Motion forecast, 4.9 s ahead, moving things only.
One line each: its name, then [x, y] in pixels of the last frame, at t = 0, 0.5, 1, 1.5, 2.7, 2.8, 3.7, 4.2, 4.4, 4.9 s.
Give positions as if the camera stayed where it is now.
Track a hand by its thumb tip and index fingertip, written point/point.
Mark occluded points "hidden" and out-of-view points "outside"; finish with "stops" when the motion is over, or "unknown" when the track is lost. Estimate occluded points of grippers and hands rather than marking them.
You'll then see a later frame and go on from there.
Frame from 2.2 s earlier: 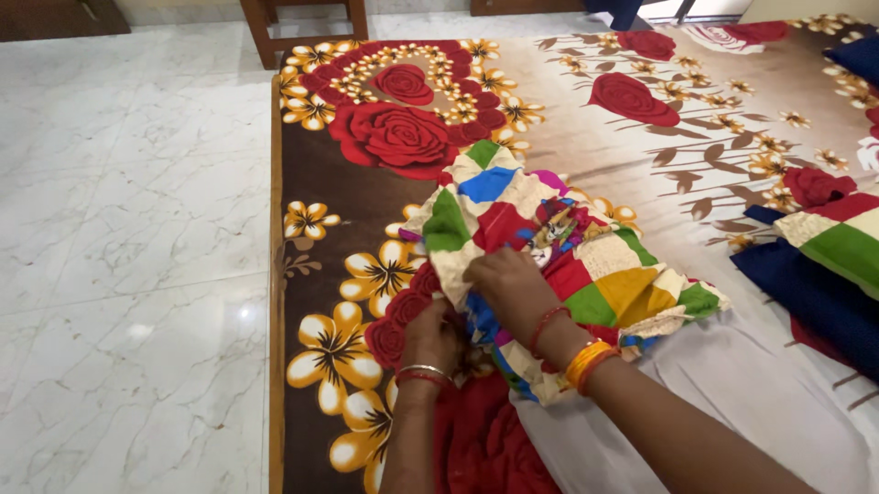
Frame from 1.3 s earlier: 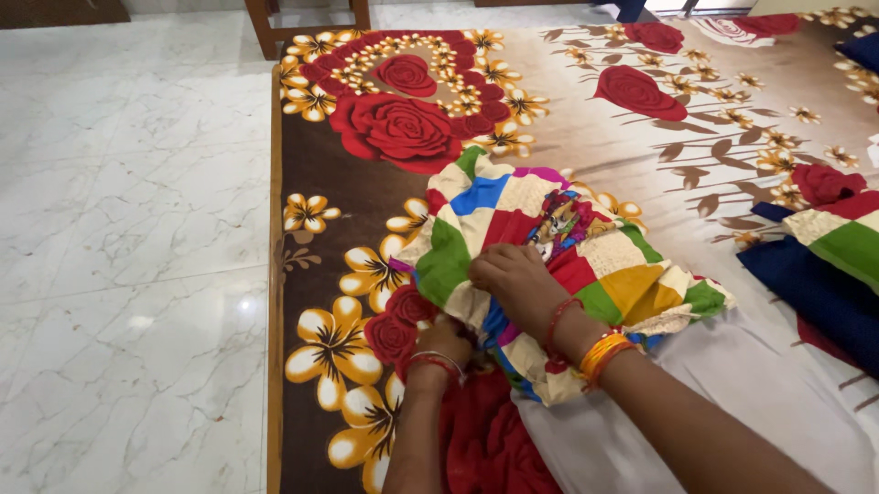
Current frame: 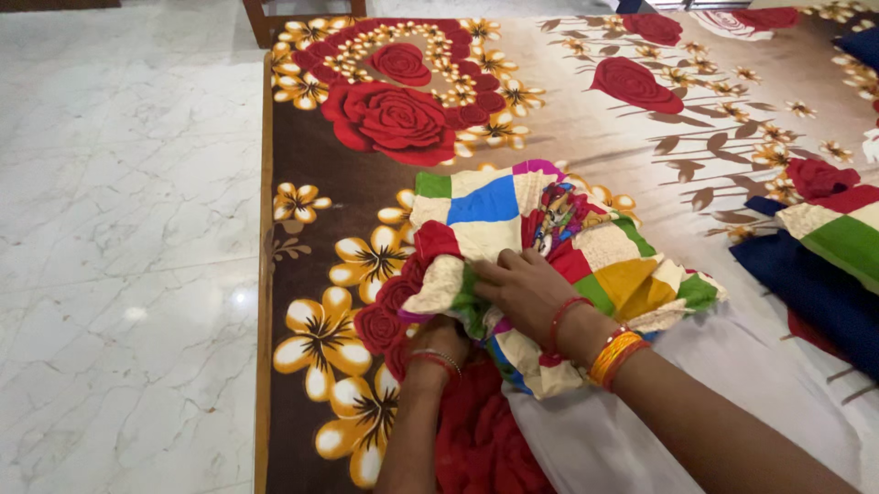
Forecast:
multicolored checkered pillowcase: [547, 268] [544, 271] [545, 271] [555, 267] [554, 264] [555, 266] [544, 277] [607, 294] [591, 295] [583, 332]
white pillow: [680, 412] [672, 406] [651, 401] [639, 386] [650, 392] [651, 392] [666, 376] [802, 422] [748, 446] [730, 483]
left hand: [467, 329]/[457, 319] [448, 315]/[446, 315] [438, 294]/[453, 286] [448, 303]/[449, 292] [474, 333]/[457, 307] [472, 299]/[458, 264] [475, 291]/[461, 273] [492, 300]/[488, 291] [492, 280]/[449, 257] [557, 233]/[531, 233]
right hand: [495, 300]/[477, 288] [482, 261]/[468, 236] [484, 233]/[473, 215] [469, 224]/[462, 222] [507, 275]/[478, 257] [508, 281]/[472, 257] [578, 223]/[610, 215] [702, 246]/[686, 214] [627, 258]/[687, 211] [617, 248]/[608, 238]

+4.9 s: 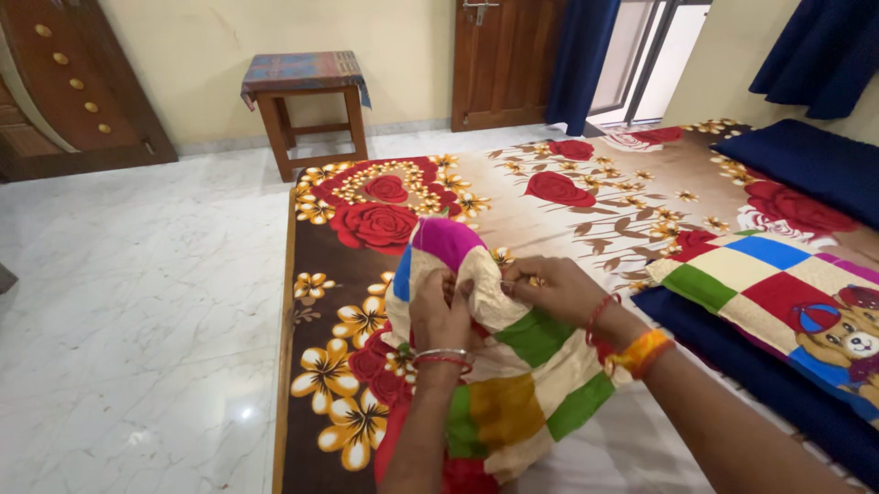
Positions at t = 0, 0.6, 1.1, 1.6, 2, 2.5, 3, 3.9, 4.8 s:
multicolored checkered pillowcase: [497, 350] [504, 343] [506, 350] [506, 356] [509, 367] [523, 357] [493, 344] [497, 326] [497, 337]
white pillow: [604, 446] [597, 436] [593, 446] [602, 446] [618, 450] [606, 453] [600, 440] [614, 431] [615, 438]
left hand: [469, 283]/[456, 285] [480, 291]/[458, 282] [533, 311]/[522, 303] [526, 295]/[504, 306] [498, 307]/[492, 321] [508, 290]/[484, 300] [535, 309]/[532, 292] [566, 323]/[562, 314] [552, 328]/[549, 328]
right hand: [509, 289]/[508, 286] [515, 278]/[514, 258] [541, 275]/[541, 264] [538, 293]/[532, 290] [546, 271]/[548, 267] [540, 267]/[538, 267] [553, 292]/[552, 291] [563, 293]/[560, 279] [571, 315]/[577, 302]

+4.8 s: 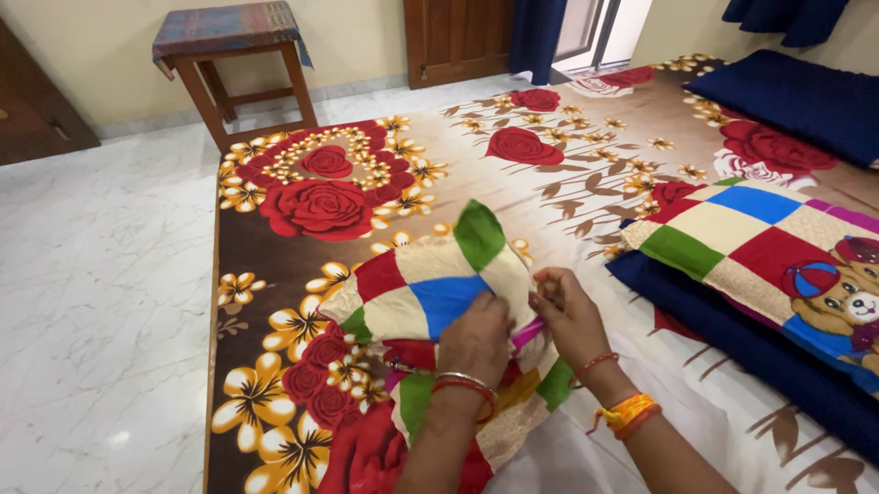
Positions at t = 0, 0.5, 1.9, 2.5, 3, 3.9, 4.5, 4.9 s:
multicolored checkered pillowcase: [446, 332] [448, 335] [458, 312] [454, 315] [430, 321] [422, 318] [470, 331] [438, 328]
white pillow: [584, 439] [589, 451] [617, 397] [619, 410] [602, 375] [582, 377] [635, 400] [617, 367]
left hand: [508, 318]/[504, 317] [531, 368]/[521, 351] [370, 325]/[357, 318] [358, 307]/[358, 315] [339, 351]/[343, 358] [354, 343]/[348, 341] [317, 330]/[318, 328] [321, 333]/[329, 345]
right hand: [530, 297]/[536, 281] [548, 303]/[547, 281] [467, 339]/[475, 285] [437, 424]/[414, 366] [500, 395]/[470, 317] [428, 424]/[425, 407] [646, 390]/[640, 384] [527, 383]/[522, 355]

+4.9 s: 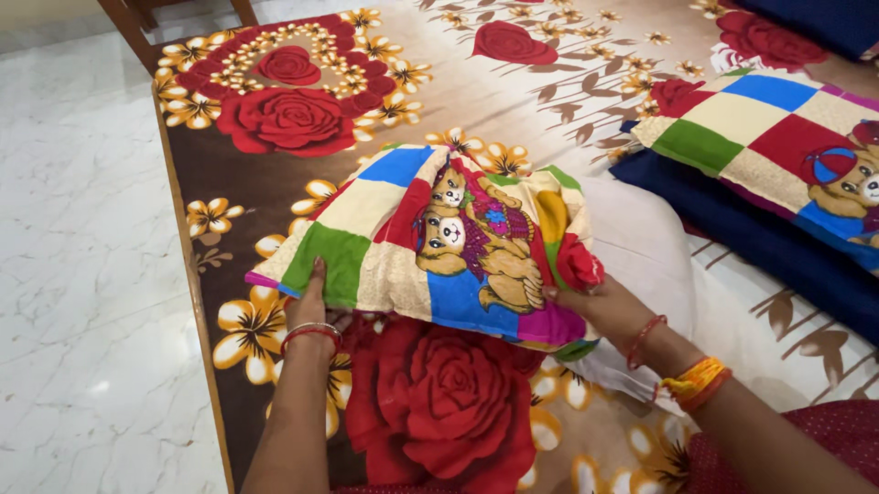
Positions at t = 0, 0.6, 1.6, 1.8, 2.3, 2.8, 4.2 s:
multicolored checkered pillowcase: [446, 244] [461, 250] [452, 315] [449, 317] [439, 307] [447, 294] [446, 306]
white pillow: [635, 268] [650, 294] [648, 326] [643, 311] [613, 255] [627, 301] [659, 349]
left hand: [317, 259]/[325, 273] [302, 255]/[303, 255] [353, 263]/[333, 244] [369, 228]/[363, 219] [374, 217]/[378, 220] [335, 200]/[322, 214] [547, 314]/[509, 266]
right hand: [548, 290]/[537, 264] [623, 255]/[603, 255] [524, 216]/[517, 218] [508, 217]/[501, 215] [479, 216]/[468, 204] [498, 191]/[506, 190] [621, 301]/[611, 295]

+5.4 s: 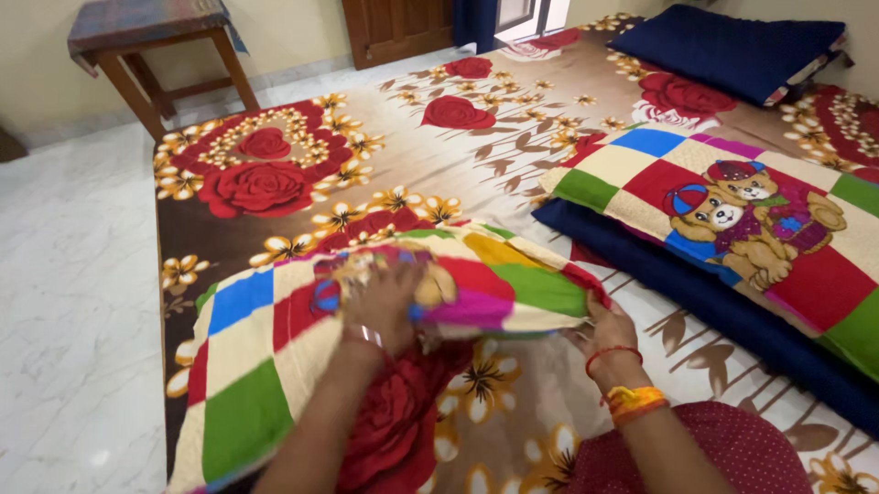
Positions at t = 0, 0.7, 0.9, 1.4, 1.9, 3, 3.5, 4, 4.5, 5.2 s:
multicolored checkered pillowcase: [378, 309] [392, 333] [390, 319] [389, 318] [386, 306] [339, 277] [338, 314] [343, 304] [350, 303] [361, 319]
white pillow: [467, 332] hidden hidden hidden hidden [506, 234] [497, 261] [495, 259] [504, 240] [517, 287]
left hand: [414, 329]/[423, 264] [380, 291]/[361, 267] [392, 267]/[368, 253] [392, 258]/[371, 243] [376, 293]/[386, 239] [265, 333]/[278, 309] [494, 347]/[495, 303] [497, 338]/[486, 319] [536, 292]/[532, 290] [544, 375]/[506, 369]
right hand: [590, 294]/[581, 292] [574, 266]/[563, 271] [508, 254]/[520, 258] [506, 209]/[508, 209] [493, 162]/[490, 162] [529, 254]/[521, 259] [522, 325]/[521, 329] [513, 340]/[505, 343] [551, 300]/[545, 299] [563, 293]/[551, 293]

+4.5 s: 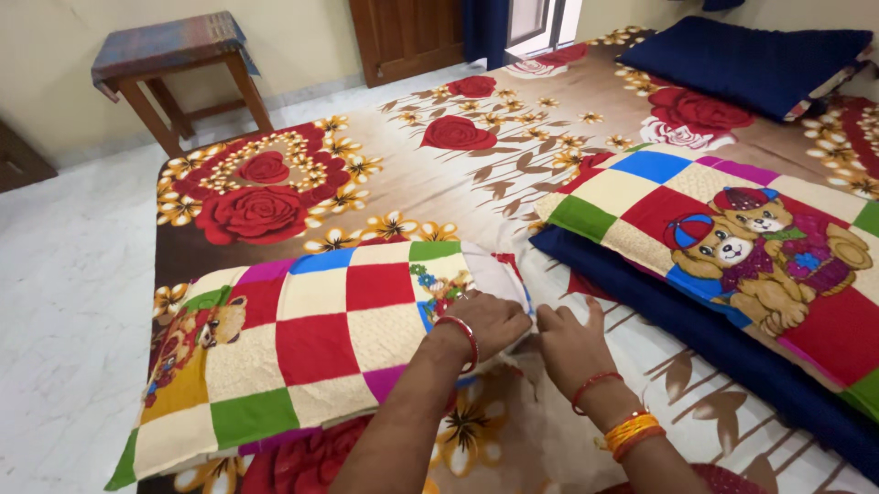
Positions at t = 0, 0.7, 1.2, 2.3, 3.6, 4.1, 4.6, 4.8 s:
multicolored checkered pillowcase: [330, 343] [341, 359] [341, 359] [389, 367] [354, 357] [358, 358] [365, 353] [356, 348]
white pillow: [492, 277] [505, 327] [491, 321] [528, 311] [501, 290] [509, 291] [517, 299] [512, 291]
left hand: [522, 335]/[520, 331] [526, 428]/[491, 416] [517, 438]/[492, 428] [337, 321]/[316, 288] [455, 355]/[452, 314] [454, 355]/[451, 313] [487, 264]/[463, 228] [497, 270]/[490, 249]
right hand: [541, 342]/[536, 340] [556, 333]/[543, 332] [520, 284]/[510, 265] [525, 265]/[518, 262] [502, 239]/[498, 237] [534, 255]/[528, 246] [500, 226]/[501, 221] [510, 225]/[512, 213]

